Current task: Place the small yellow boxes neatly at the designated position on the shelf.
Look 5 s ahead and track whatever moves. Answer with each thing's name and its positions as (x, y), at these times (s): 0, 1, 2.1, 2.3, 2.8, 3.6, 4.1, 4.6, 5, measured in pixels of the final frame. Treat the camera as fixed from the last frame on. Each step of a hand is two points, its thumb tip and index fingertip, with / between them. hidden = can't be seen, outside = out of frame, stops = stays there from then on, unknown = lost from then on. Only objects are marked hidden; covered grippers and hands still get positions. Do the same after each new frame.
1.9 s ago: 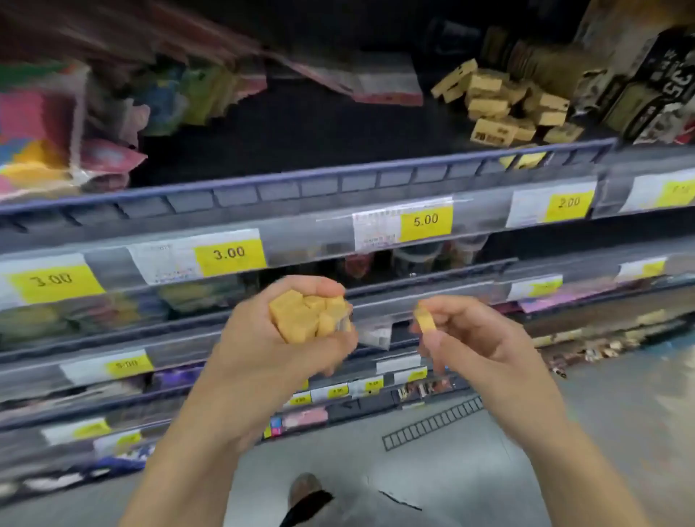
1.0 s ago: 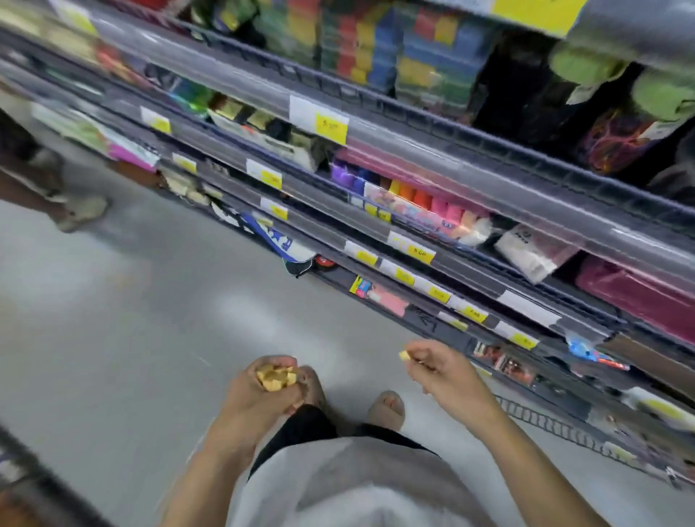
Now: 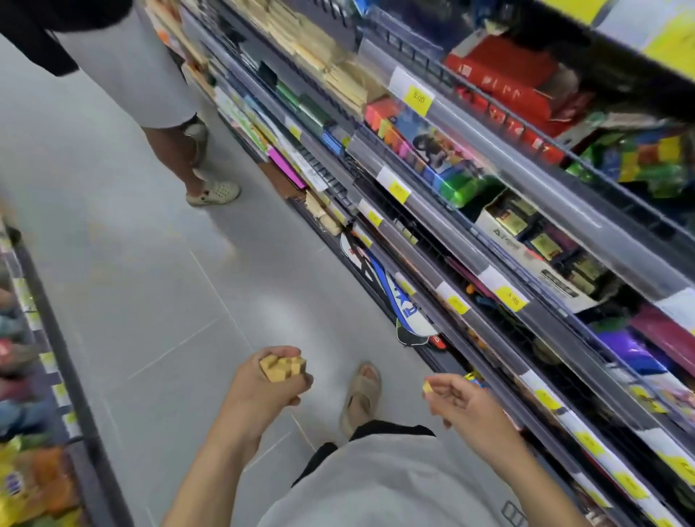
handful of small yellow boxes: (282, 367) (346, 29) outside outside outside outside outside outside outside
small yellow box: (427, 388) (420, 94) outside outside outside hidden hidden hidden outside
left hand: (310, 383)/(301, 356) (362, 49)/(373, 34) outside outside outside outside outside outside outside
right hand: (426, 394)/(423, 385) (406, 116)/(417, 79) outside outside outside outside outside outside outside

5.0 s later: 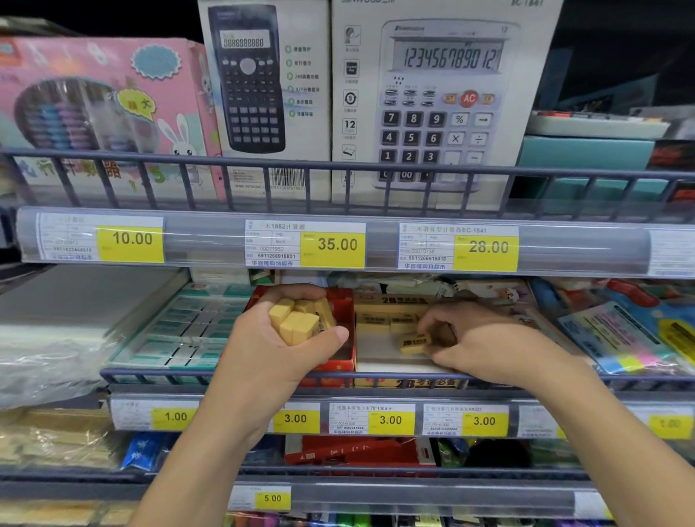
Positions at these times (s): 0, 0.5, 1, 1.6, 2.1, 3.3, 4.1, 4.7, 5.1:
handful of small yellow boxes: (301, 319) (300, 319) (319, 327) (294, 329) (287, 341) (279, 323) (284, 321) (286, 322) (306, 334)
small yellow box: (415, 343) (404, 332) hidden hidden hidden (407, 337) stops
small yellow box: hidden hidden (350, 326) (358, 332) (355, 357) (407, 305) (369, 332) (368, 335) hidden
left hand: (347, 331)/(322, 296) (344, 334)/(323, 294) (355, 360)/(339, 323) (337, 347)/(319, 329) (336, 363)/(322, 335) (318, 339)/(295, 308) (323, 336)/(306, 305) (319, 339)/(302, 309) (346, 352)/(331, 334)
right hand: (422, 351)/(416, 333) (413, 336)/(407, 326) (355, 343)/(344, 313) (368, 341)/(370, 321) (376, 359)/(368, 344) (403, 302)/(410, 290) (376, 334)/(376, 321) (373, 340)/(374, 328) (367, 322)/(354, 297)

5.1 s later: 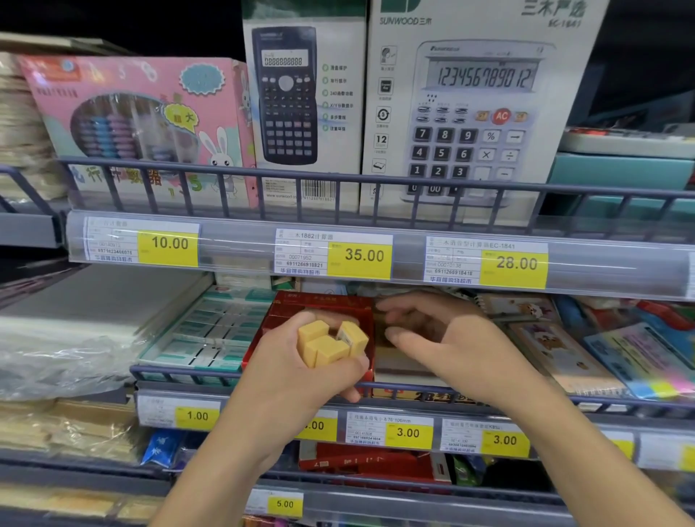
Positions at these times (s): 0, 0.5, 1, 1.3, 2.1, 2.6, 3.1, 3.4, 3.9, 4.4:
handful of small yellow boxes: (329, 342) (316, 356) (320, 356) (304, 350) (325, 345) (327, 355) (305, 352) (310, 352) (304, 338) (309, 339)
small yellow box: (352, 338) (388, 352) (390, 359) (422, 323) (390, 364) hidden hidden hidden (395, 358) (395, 358)
small yellow box: hidden hidden hidden hidden hidden (368, 363) (371, 341) (374, 350) (415, 343) (395, 375)
left hand: (368, 361)/(353, 343) (371, 372)/(354, 347) (371, 363)/(357, 349) (362, 346)/(333, 345) (362, 344)/(356, 342) (366, 345)/(373, 350) (354, 349)/(349, 345) (352, 349)/(354, 349) (342, 340)/(334, 338) (343, 352)/(341, 333)
right hand: (389, 332)/(376, 307) (394, 354)/(395, 342) (406, 377)/(391, 342) (427, 333)/(426, 318) (391, 364)/(396, 354) (370, 362)/(363, 345) (390, 355)/(378, 309) (388, 364)/(374, 316) (423, 355)/(418, 338) (408, 377)/(396, 369)

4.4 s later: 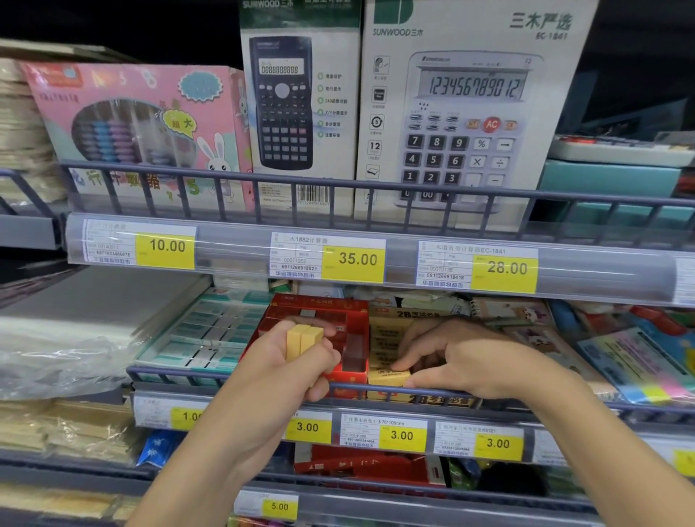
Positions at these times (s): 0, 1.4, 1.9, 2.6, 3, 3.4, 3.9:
handful of small yellow boxes: (304, 341) (337, 367) hidden hidden hidden hidden hidden
small yellow box: hidden (379, 383) (376, 347) (403, 321) (404, 326) hidden hidden
small yellow box: hidden hidden (328, 365) (320, 345) (331, 350) (348, 336) (386, 321)
left hand: (337, 354)/(335, 335) (376, 352)/(385, 368) (366, 348)/(374, 362) (333, 337)/(339, 340) (338, 339)/(344, 328) (339, 340)/(333, 327) (340, 334)/(335, 329)
right hand: (402, 379)/(390, 371) (391, 377)/(375, 347) (379, 388)/(375, 343) (408, 326)/(398, 315) (396, 325)/(383, 321) (390, 325)/(373, 303) (397, 337)/(389, 313)

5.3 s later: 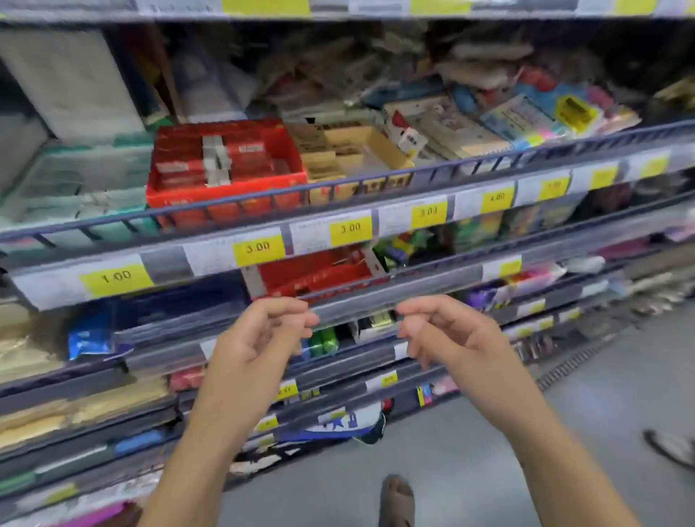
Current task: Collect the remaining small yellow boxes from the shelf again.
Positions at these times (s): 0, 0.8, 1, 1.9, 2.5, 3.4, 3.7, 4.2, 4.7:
left hand: (300, 315)/(310, 307) outside outside (645, 386)/(649, 389) outside outside outside outside outside
right hand: (408, 325)/(398, 315) outside outside outside outside outside outside outside outside

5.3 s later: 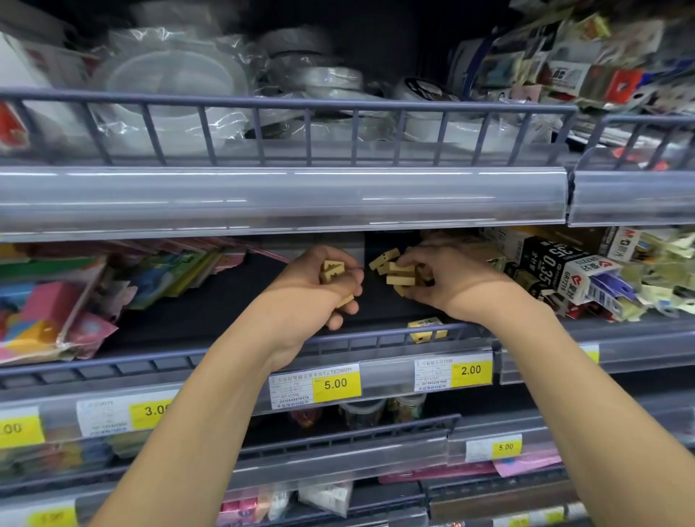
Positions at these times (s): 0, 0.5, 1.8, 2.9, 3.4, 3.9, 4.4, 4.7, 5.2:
small yellow box: hidden hidden hidden (438, 294) (403, 262) (363, 279) (361, 274) (359, 275) hidden
small yellow box: hidden hidden hidden hidden hidden hidden (447, 302) (444, 296) (367, 262)
left hand: (355, 274)/(358, 267) (349, 279)/(353, 271) (349, 286)/(352, 275) (372, 274)/(355, 284) (367, 262)/(362, 261) (361, 284)/(361, 259) (355, 275)/(361, 265) (357, 278)/(364, 266) (367, 264)/(359, 251)
right hand: (402, 292)/(396, 262) (396, 290)/(393, 258) (393, 282)/(394, 258) (431, 306)/(420, 285) (391, 276)/(390, 247) (348, 297)/(338, 258) (447, 308)/(446, 287) (442, 305)/(440, 288) (361, 279)/(362, 251)

